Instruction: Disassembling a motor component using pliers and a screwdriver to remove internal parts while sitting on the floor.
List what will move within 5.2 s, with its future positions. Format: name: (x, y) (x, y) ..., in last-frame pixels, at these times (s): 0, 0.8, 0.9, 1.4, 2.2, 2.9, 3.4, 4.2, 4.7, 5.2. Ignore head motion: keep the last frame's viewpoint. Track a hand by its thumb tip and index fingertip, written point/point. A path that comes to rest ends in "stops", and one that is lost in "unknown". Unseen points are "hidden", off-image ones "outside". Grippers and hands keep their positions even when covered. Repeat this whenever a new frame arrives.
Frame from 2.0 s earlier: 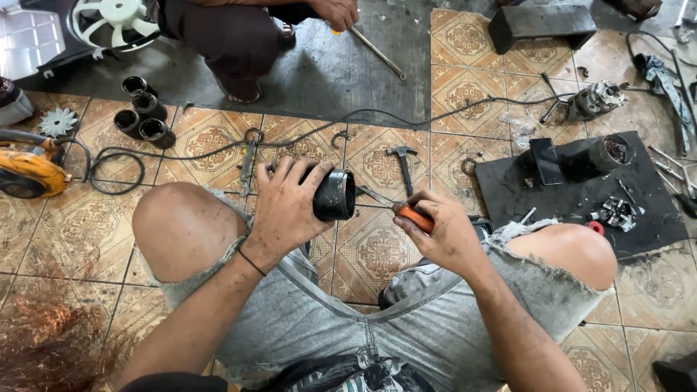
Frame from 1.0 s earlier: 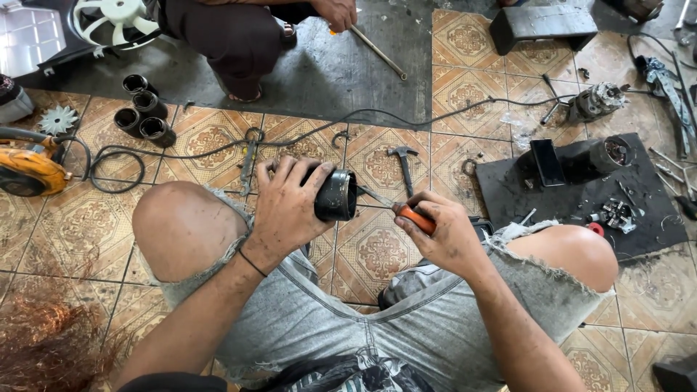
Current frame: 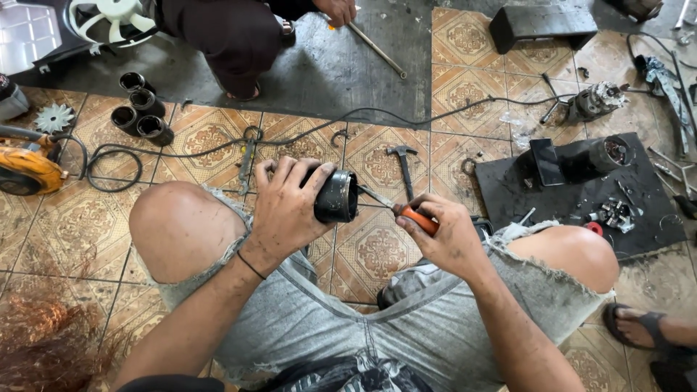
black cylindrical motor housing: (334, 196) (333, 197) (334, 198) (333, 201) (327, 197) (321, 201) (324, 210) (321, 204) (294, 210) (328, 199)
orange-handled needle-nose pliers: (402, 210) (403, 211) (404, 211) (405, 213) (421, 215) (408, 202) (404, 211) (400, 206) (380, 216) (404, 213)
left hand: (334, 213)/(334, 164) (331, 215)/(335, 168) (331, 216)/(336, 169) (327, 216)/(338, 170) (329, 227)/(331, 167) (327, 241)/(327, 186) (325, 252)/(333, 199) (325, 247)/(325, 177) (294, 238)/(296, 183) (319, 220)/(335, 170)
right hand: (401, 223)/(420, 231) (406, 218)/(417, 239) (408, 217)/(412, 236) (406, 220)/(411, 241) (417, 229)/(429, 236) (410, 212)/(431, 216) (411, 215)/(430, 217) (398, 220)/(411, 215) (385, 231)/(390, 229) (402, 227)/(411, 226)

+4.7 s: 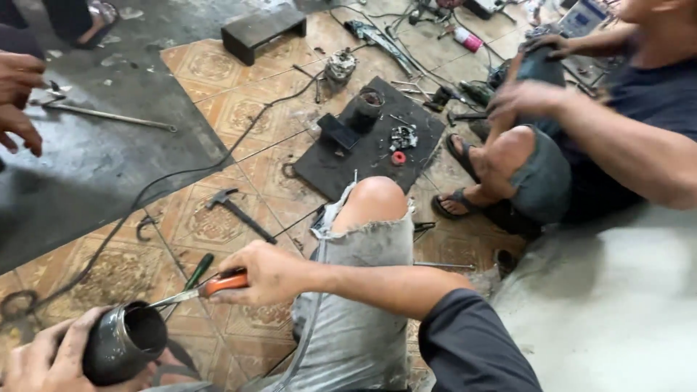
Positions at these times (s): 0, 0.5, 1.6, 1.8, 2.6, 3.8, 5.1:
black cylindrical motor housing: (123, 343) (139, 313) (136, 322) (127, 330) (146, 368) (154, 378) (151, 385)
orange-handled needle-nose pliers: (205, 290) (229, 268) (222, 268) (224, 263) (241, 276) (255, 279) (255, 284)
left hand: (147, 368)/(102, 316) (148, 338)/(120, 284) (166, 357)/(136, 302) (162, 365)/(139, 310) outside/(166, 378) outside/(156, 389) outside/(155, 391)
right hand: (217, 300)/(226, 291) (235, 282)/(243, 274) (223, 283)/(240, 271) (229, 278)/(243, 267) (256, 278)/(252, 265) (293, 283)/(257, 272) (286, 284)/(262, 276)

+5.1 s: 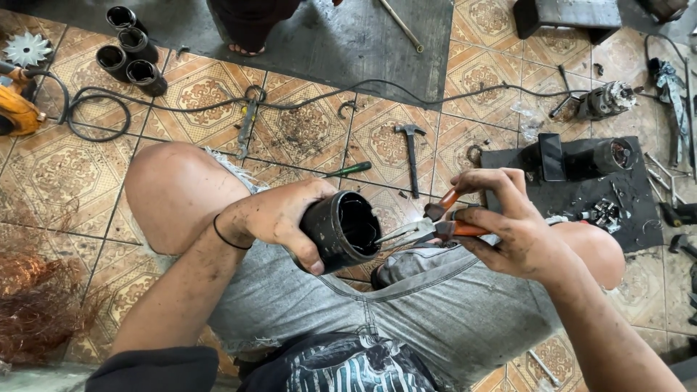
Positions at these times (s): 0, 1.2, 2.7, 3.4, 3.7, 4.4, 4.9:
black cylindrical motor housing: (340, 230) (351, 202) (351, 175) (351, 172) (349, 170) (346, 162) (349, 175)
orange-handled needle-nose pliers: (438, 224) (438, 211) (423, 205) (410, 202) (405, 201) (394, 211) (450, 229)
left hand: (314, 270)/(336, 236) (346, 238)/(349, 175) (362, 200)/(351, 139) (365, 191)/(347, 138) (363, 189)/(346, 136) (354, 178)/(342, 128) (363, 191)/(351, 133)
right hand: (461, 246)/(451, 224) (448, 229)/(459, 226) (417, 217)/(433, 223) (402, 212)/(418, 216) (400, 216)/(412, 213) (387, 222)/(391, 195) (457, 260)/(451, 238)

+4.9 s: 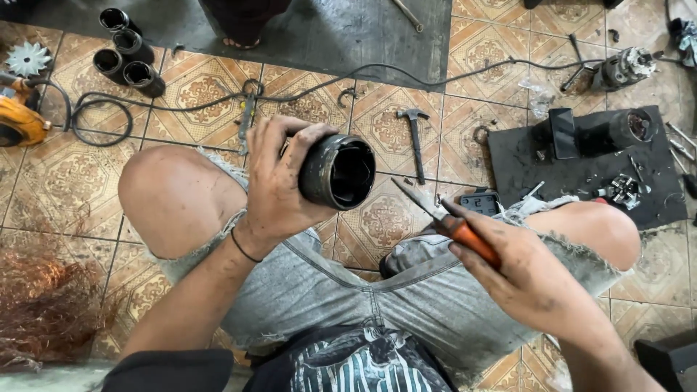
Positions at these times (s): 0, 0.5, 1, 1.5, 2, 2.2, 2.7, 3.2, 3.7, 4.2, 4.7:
black cylindrical motor housing: (337, 172) (335, 177) (332, 172) (334, 171) (333, 170) (334, 171) (333, 171) (337, 173) (347, 192) (347, 195) (344, 207)
orange-handled needle-nose pliers: (448, 222) (428, 208) (425, 204) (422, 194) (416, 194) (415, 194) (413, 201) (426, 199) (440, 191) (453, 194) (444, 202)
left hand: (353, 187)/(333, 128) (355, 188)/(331, 133) (361, 196)/(328, 132) (357, 196)/(327, 133) (356, 197)/(325, 131) (360, 196)/(326, 132) (361, 197)/(323, 129) (362, 205)/(329, 133) (348, 233)/(348, 160) (344, 242)/(348, 162) (338, 254)/(346, 178)
right hand: (456, 255)/(449, 231) (439, 240)/(427, 193) (438, 238)/(426, 199) (430, 227)/(427, 172) (424, 227)/(426, 173) (424, 228)/(423, 171) (417, 226)/(419, 174) (433, 222)/(430, 171) (465, 220)/(446, 173) (473, 223)/(452, 167) (468, 238)/(432, 205)

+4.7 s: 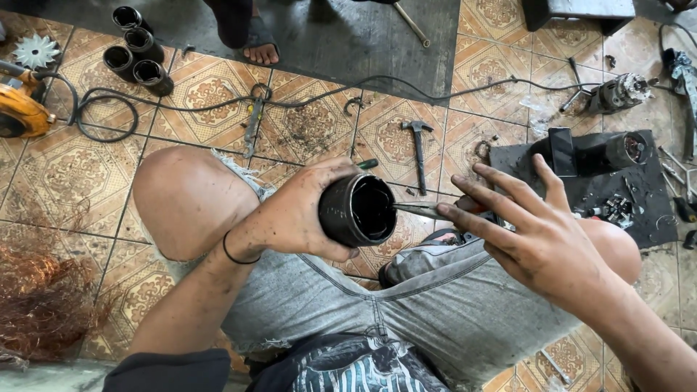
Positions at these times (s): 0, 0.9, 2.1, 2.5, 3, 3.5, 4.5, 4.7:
black cylindrical motor housing: (357, 210) (359, 232) (369, 214) (367, 210) (363, 209) (358, 219) (357, 228) (357, 229)
orange-handled needle-nose pliers: (455, 211) (452, 229) (453, 240) (452, 221) (454, 216) (457, 219) (454, 227) (454, 228)
left hand: (349, 256)/(361, 182) (338, 275)/(369, 215) (371, 237)/(376, 170) (360, 253)/(372, 176) (357, 254)/(371, 182) (349, 259)/(366, 195) (344, 268)/(368, 208) (342, 268)/(368, 209)
right hand: (475, 247)/(444, 213) (506, 263)/(433, 237) (467, 270)/(437, 221) (474, 255)/(445, 213) (487, 250)/(438, 212) (494, 249)/(443, 223) (502, 257)/(450, 238) (504, 257)/(444, 236)

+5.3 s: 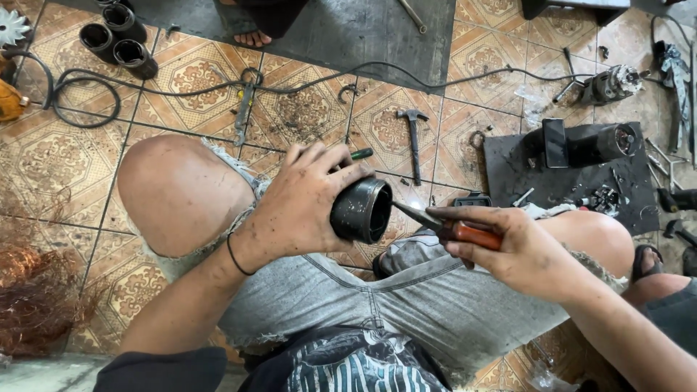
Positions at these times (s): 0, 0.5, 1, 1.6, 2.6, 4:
black cylindrical motor housing: (360, 210) (357, 206) (357, 205) (355, 199) (347, 181) (348, 181)
orange-handled needle-nose pliers: (446, 229) (444, 219) (443, 217) (448, 212) (438, 232) (439, 193)
left hand: (354, 246)/(372, 171) (345, 249)/(364, 175) (347, 250)/(363, 178) (346, 244)/(366, 171) (345, 221)/(349, 152) (350, 224)/(350, 150)
right hand: (455, 256)/(432, 214) (469, 250)/(436, 218) (463, 248)/(429, 218) (465, 243)/(432, 214) (447, 248)/(425, 233) (442, 224)/(421, 185)

